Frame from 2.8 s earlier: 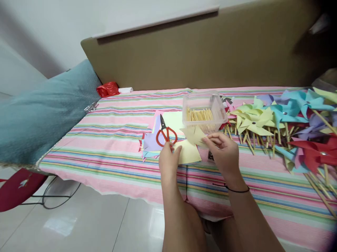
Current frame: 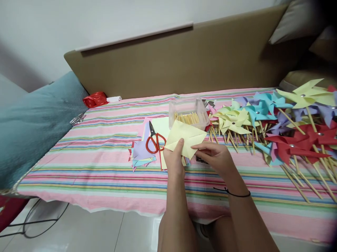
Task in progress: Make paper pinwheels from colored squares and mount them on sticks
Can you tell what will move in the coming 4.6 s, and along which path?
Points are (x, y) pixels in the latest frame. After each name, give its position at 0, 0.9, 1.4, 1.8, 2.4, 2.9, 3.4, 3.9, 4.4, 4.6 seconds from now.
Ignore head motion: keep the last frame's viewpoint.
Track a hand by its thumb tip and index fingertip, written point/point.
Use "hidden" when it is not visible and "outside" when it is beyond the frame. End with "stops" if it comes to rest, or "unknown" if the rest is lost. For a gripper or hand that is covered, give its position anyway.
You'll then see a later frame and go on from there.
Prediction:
yellow paper square folded into a pinwheel: (185, 139) (189, 139) (189, 146) (189, 147) (189, 146) (189, 158) (189, 163) (191, 161) stops
left hand: (185, 138)/(180, 133) (184, 139)/(182, 136) (190, 144)/(187, 141) (191, 145)/(186, 141) (187, 140)/(184, 140) (179, 145)/(178, 144) (180, 151)/(180, 145) (189, 155)/(188, 152) (189, 153)/(185, 150) (189, 153)/(184, 150)
right hand: (194, 152)/(192, 149) (196, 142)/(198, 141) (194, 147)/(195, 147) (193, 147)/(194, 146) (194, 143)/(206, 129) (191, 154)/(200, 133) (190, 159)/(196, 137) (191, 155)/(198, 135) stops

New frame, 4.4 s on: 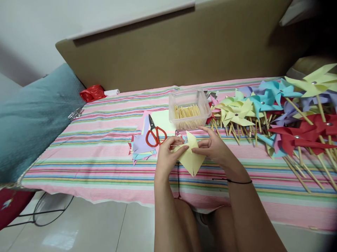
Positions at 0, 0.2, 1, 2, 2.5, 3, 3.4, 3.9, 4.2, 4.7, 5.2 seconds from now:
yellow paper square folded into a pinwheel: (192, 154) (192, 154) (191, 154) (191, 153) (194, 140) (197, 136) (196, 136) (194, 138) (194, 138) stops
left hand: (189, 146)/(185, 143) (189, 146)/(184, 142) (189, 146)/(183, 142) (189, 144)/(182, 140) (184, 139)/(175, 135) (194, 139)/(197, 138) (194, 137)/(186, 137) (194, 137)/(179, 137) (195, 137)/(179, 137) (194, 136)/(177, 137) (193, 136)/(175, 138)
right hand: (192, 149)/(197, 128) (192, 149)/(197, 127) (191, 150)/(196, 129) (191, 148)/(197, 132) (198, 136)/(209, 127) (198, 135)/(209, 127) (198, 135)/(209, 125) (198, 136)/(208, 124) (196, 136)/(209, 125) (195, 136)/(208, 124) (195, 135)/(206, 122)

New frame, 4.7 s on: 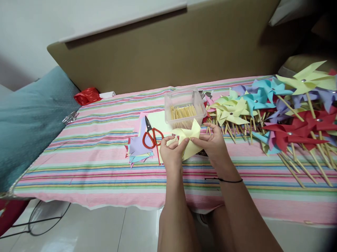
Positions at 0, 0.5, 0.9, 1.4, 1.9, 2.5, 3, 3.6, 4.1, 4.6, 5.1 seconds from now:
yellow paper square folded into a pinwheel: (189, 139) (188, 138) (189, 144) (175, 140) (179, 138) (184, 136) (184, 136) (184, 135) (186, 136) (192, 146) (188, 144)
left hand: (190, 137)/(174, 138) (189, 136)/(171, 139) (189, 142)/(172, 138) (173, 136)/(162, 136) (179, 135)/(162, 137) (182, 135)/(165, 139) (184, 136)/(165, 139) (183, 135)/(165, 138) (187, 137)/(168, 138) (190, 146)/(174, 138) (185, 144)/(168, 138)
right hand: (191, 137)/(204, 125) (191, 136)/(202, 122) (191, 141)/(201, 124) (199, 139)/(199, 126) (188, 138)/(185, 140) (189, 135)/(195, 131) (187, 136)/(203, 121) (186, 135)/(201, 124) (188, 136)/(201, 123) (192, 146)/(200, 127) (198, 140)/(206, 125)

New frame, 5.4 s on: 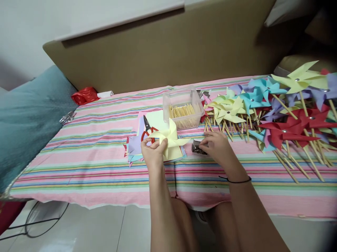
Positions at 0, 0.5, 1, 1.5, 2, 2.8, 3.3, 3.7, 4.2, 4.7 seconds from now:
yellow paper square folded into a pinwheel: (169, 139) (171, 138) (172, 138) (175, 138) (181, 136) (182, 135) (183, 135) (185, 135) (188, 137) (190, 138)
small metal thumbtack: hidden hidden hidden (201, 139) (188, 139) (186, 139) (186, 139) (186, 138) hidden hidden
left hand: (167, 138)/(151, 140) (168, 138)/(152, 140) (169, 138)/(153, 139) (172, 137)/(156, 139) (179, 138)/(161, 137) (184, 136)/(166, 134) (184, 136)/(167, 134) (184, 137)/(166, 135) (185, 139)/(167, 135) (186, 139)/(168, 134)
right hand: (202, 144)/(201, 147) (202, 147)/(199, 152) (202, 142)/(202, 147) (203, 139)/(202, 139) (190, 138)/(190, 138) (187, 139)/(187, 140) (188, 139)/(188, 140) (187, 139)/(189, 135) (188, 141)/(201, 117) (189, 140)/(203, 116)

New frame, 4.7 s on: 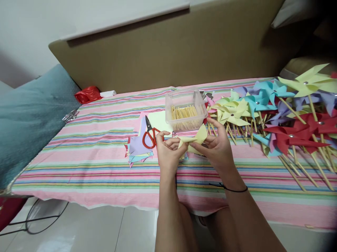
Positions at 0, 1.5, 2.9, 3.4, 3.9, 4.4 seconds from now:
yellow paper square folded into a pinwheel: (193, 141) (164, 136) (164, 139) (180, 148) (180, 153) (180, 155)
thin wooden stick: hidden hidden (176, 94) (184, 138) (188, 144) (187, 145)
left hand: (189, 141)/(170, 136) (163, 136)/(153, 138) (160, 138)/(150, 132) (176, 144)/(163, 131) (175, 144)/(166, 133) (171, 140)/(165, 135)
right hand: (192, 142)/(207, 118) (199, 126)/(204, 117) (177, 97)/(174, 99) (188, 141)/(184, 140) (193, 147)/(189, 146) (194, 147)/(189, 145)

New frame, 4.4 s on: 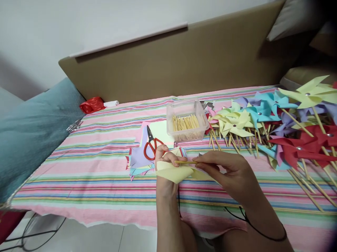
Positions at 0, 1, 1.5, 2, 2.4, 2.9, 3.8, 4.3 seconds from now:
yellow paper square folded into a pinwheel: (183, 173) (184, 172) (184, 175) (183, 171) (183, 172) (181, 172) (176, 181) (178, 172)
left hand: (174, 158)/(167, 150) (180, 164)/(166, 151) (178, 163)/(163, 152) (179, 159)/(162, 155) (180, 163)/(162, 155) (176, 163)/(161, 154) (166, 168)/(157, 151) (173, 165)/(157, 150)

